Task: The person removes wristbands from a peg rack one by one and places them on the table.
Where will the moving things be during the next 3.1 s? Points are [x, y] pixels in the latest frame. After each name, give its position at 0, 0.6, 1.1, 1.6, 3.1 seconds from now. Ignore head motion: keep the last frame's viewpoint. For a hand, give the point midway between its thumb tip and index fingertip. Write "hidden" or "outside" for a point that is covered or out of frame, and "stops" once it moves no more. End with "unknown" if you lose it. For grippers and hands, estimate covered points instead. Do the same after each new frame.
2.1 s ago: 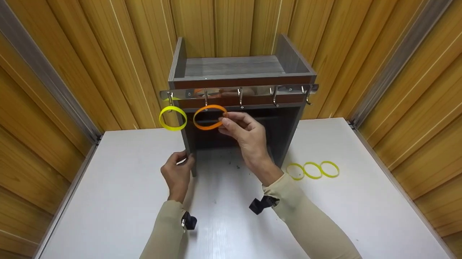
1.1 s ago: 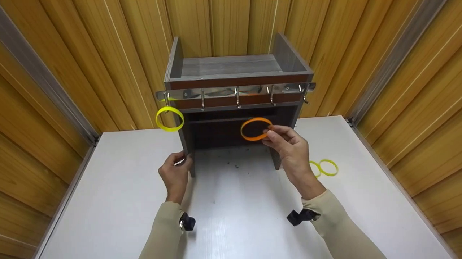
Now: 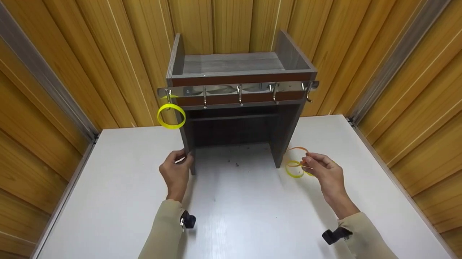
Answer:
orange wristband: [297, 157] [299, 177] [302, 183] stops
right hand: [310, 159] [314, 177] [316, 182] [315, 185] [303, 154]

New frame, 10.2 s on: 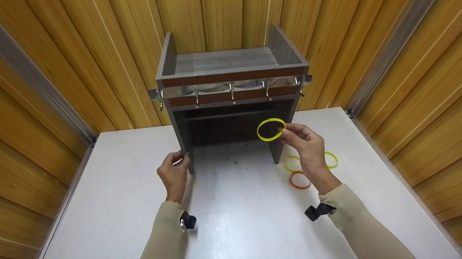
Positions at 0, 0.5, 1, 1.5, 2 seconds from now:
yellow wristband: [271, 129] [295, 146] [317, 161] [322, 171] [320, 177]
right hand: [288, 131] [309, 149] [332, 163] [336, 173] [334, 179]

